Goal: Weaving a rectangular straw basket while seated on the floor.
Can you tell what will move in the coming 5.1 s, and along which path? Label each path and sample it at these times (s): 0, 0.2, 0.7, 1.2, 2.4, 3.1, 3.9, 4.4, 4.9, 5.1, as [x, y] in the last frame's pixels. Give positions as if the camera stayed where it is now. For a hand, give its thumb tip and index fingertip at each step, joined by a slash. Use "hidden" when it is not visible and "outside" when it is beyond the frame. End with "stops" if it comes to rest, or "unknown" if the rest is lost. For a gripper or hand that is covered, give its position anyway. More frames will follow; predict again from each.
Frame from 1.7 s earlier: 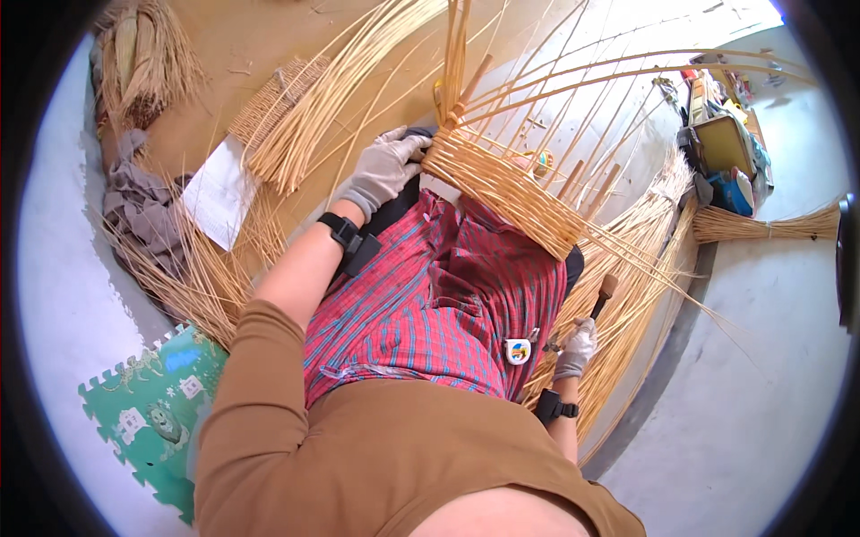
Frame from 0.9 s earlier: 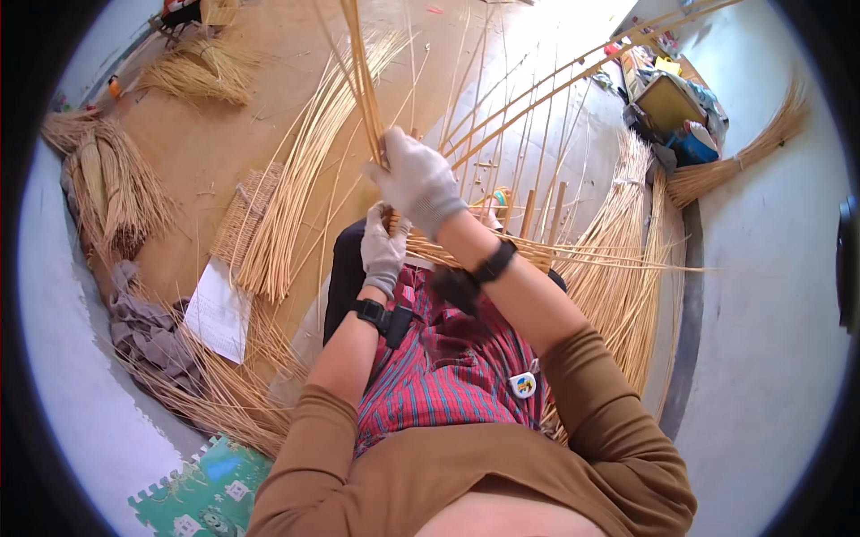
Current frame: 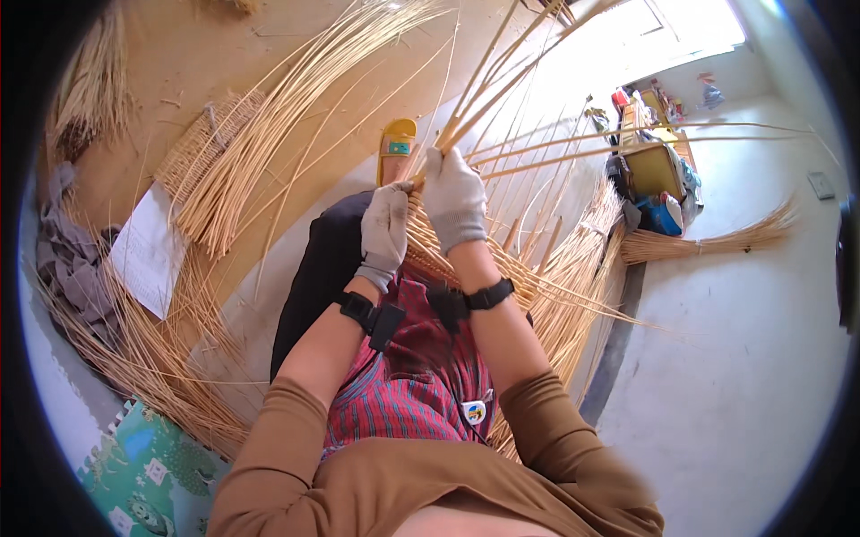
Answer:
rectangular woven straw basket: [477, 252] [482, 257] [477, 257] [474, 265] [468, 266] [458, 257] [451, 273] [454, 273] [441, 269] [445, 269]
left hand: [402, 195]/[407, 188] [399, 194]/[407, 191] [398, 193]/[405, 191] [393, 190]/[401, 191] [393, 186]/[406, 191] [411, 150]/[433, 162] [407, 225]/[395, 191] [397, 218]/[383, 194] [394, 222]/[375, 196] [401, 222]/[381, 194]
right hand: [432, 151]/[446, 162] [433, 157]/[441, 170] [439, 165]/[440, 177] [416, 179]/[423, 186] [418, 174]/[414, 189] [496, 265]/[479, 265] [471, 264]/[465, 257] [463, 136]/[487, 107] [488, 248]/[482, 243] [493, 256]/[486, 250]

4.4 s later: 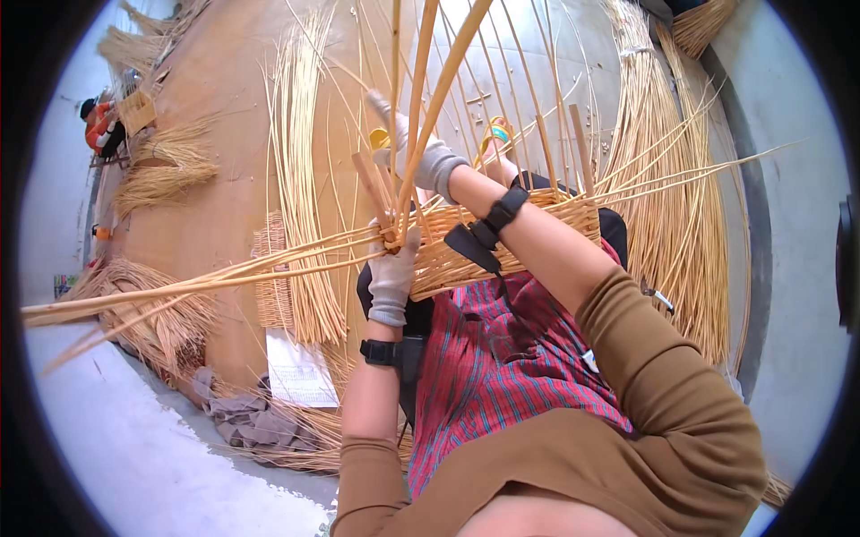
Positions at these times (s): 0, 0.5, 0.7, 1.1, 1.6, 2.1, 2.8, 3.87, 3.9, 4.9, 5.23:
left hand: [415, 232]/[394, 220] [420, 233]/[394, 223] [418, 234]/[391, 222] [438, 298]/[418, 280] [456, 220]/[446, 234] [467, 189]/[436, 182] [527, 208]/[521, 212] [411, 263]/[397, 245] [410, 262]/[396, 245] [453, 219]/[447, 223] [464, 201]/[456, 204]
right hand: [381, 137]/[368, 97] [505, 196]/[496, 195] [510, 203]/[501, 203] [546, 226]/[547, 224] [460, 138]/[452, 104] [564, 202]/[558, 200] [594, 222]/[596, 211] [510, 204]/[511, 193] [521, 198]/[522, 190] [567, 211]/[556, 200] [567, 199]/[579, 195]

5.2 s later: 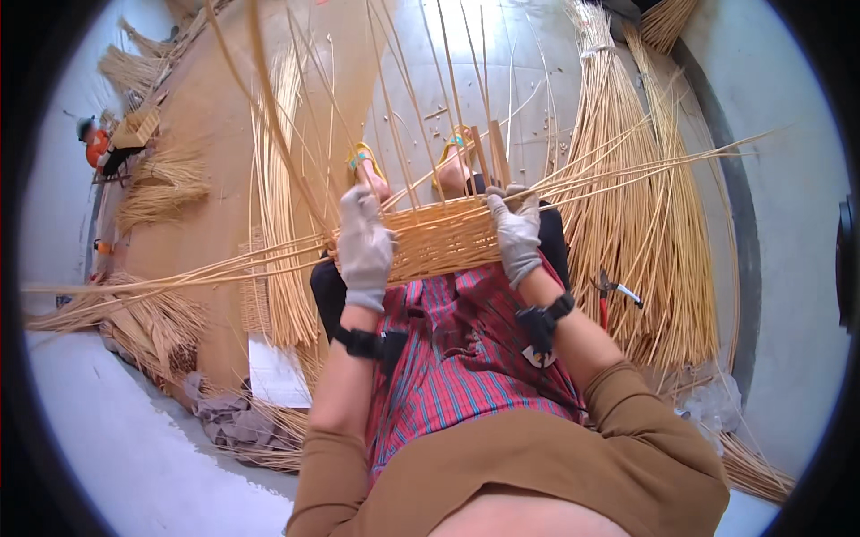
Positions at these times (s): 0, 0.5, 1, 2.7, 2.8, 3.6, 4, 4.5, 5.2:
rectangular woven straw basket: [433, 239] [432, 242] [426, 245] [424, 248] [424, 247] [418, 246] [418, 249] [385, 256] [420, 243]
left hand: [393, 201]/[390, 206] [431, 215]/[420, 223] [433, 179]/[416, 175] [417, 182]/[422, 181] [422, 175]/[424, 176] [357, 263]/[328, 255] [370, 243]/[344, 235] [300, 223]/[332, 212] [336, 253]/[336, 229]
right hand: [492, 192]/[506, 187] [476, 162]/[478, 154] [546, 184]/[549, 181] [475, 206]/[489, 189] [475, 207]/[490, 190] [451, 188]/[461, 173] [275, 256]/[286, 249] [350, 345]/[349, 338] [447, 209]/[444, 207]

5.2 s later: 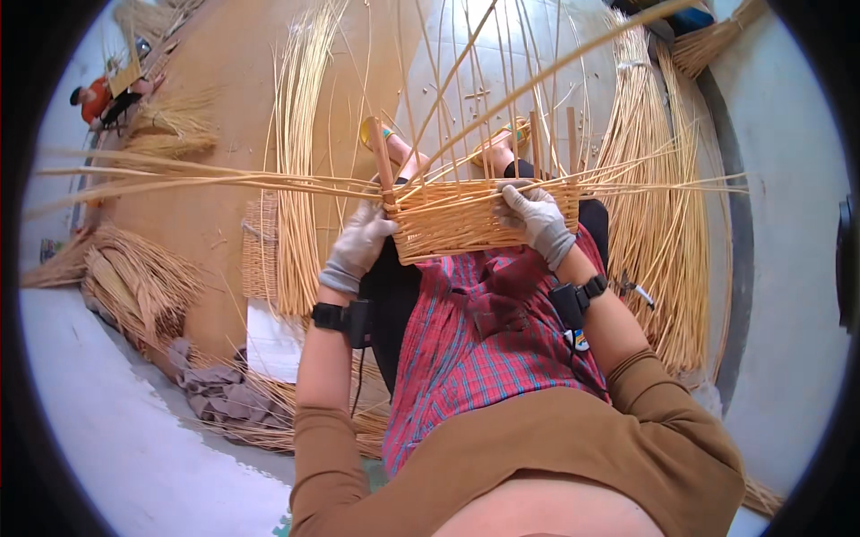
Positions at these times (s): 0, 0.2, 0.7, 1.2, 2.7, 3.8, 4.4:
left hand: [392, 217]/[393, 192] [417, 207]/[408, 189] [408, 206]/[389, 196] [437, 208]/[425, 192] [506, 182]/[493, 192] [384, 235]/[386, 219] [398, 236]/[380, 221]
right hand: [508, 189]/[503, 187] [505, 189]/[498, 188] [432, 132]/[433, 107] [537, 179]/[546, 169] [601, 178]/[594, 174] [408, 127]/[408, 117] [462, 160]/[451, 167]

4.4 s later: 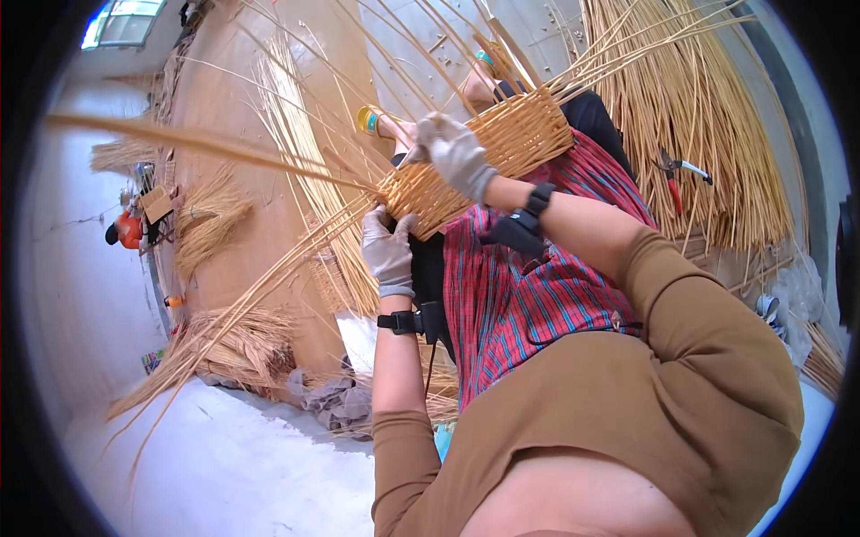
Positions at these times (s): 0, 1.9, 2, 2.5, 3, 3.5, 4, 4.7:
rectangular woven straw basket: [476, 161] [472, 161] [467, 163] [469, 164] [466, 169] [467, 164] [465, 173] [434, 159]
left hand: [408, 215]/[385, 211] [405, 133]/[385, 136] [448, 136]/[430, 135] [459, 128]/[440, 131] [498, 93]/[492, 99] [515, 97]/[495, 89] [412, 185]/[381, 185] [397, 159]/[373, 161]
right hand: [412, 128]/[408, 138] [514, 88]/[516, 85] [512, 85]/[515, 80] [513, 71]/[511, 60] [548, 50]/[549, 47] [543, 66]/[543, 59] [343, 207]/[334, 193] [322, 165]/[341, 166]

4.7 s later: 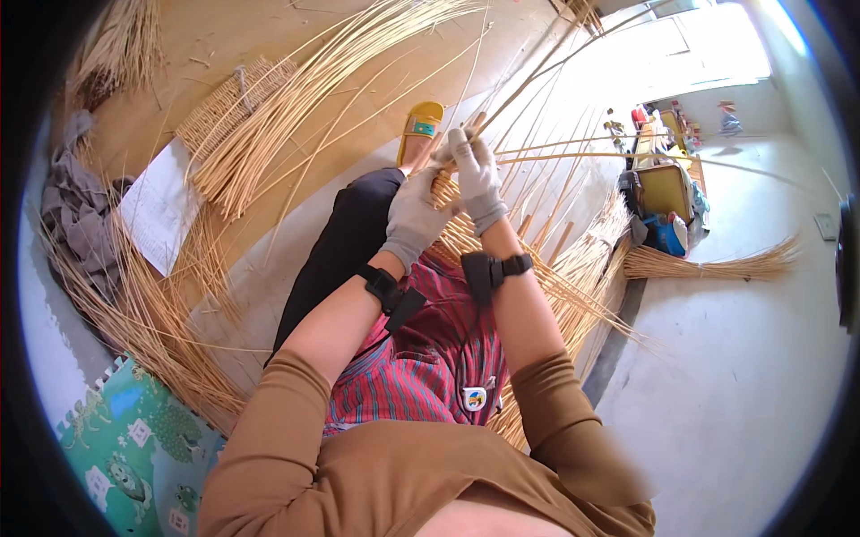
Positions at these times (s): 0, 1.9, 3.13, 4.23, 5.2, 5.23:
rectangular woven straw basket: [481, 244] [473, 262] [473, 262] [470, 259] [479, 265] [479, 262]
left hand: [454, 197]/[442, 169] [445, 196]/[438, 180] [438, 184]/[431, 173] [515, 121]/[504, 79] [457, 249]/[462, 219] [460, 250]/[465, 221]
right hand: [461, 129]/[450, 145] [515, 213]/[512, 214] [454, 217]/[487, 187] [479, 277]/[503, 249] [505, 301]/[517, 291] [517, 295]/[524, 287]

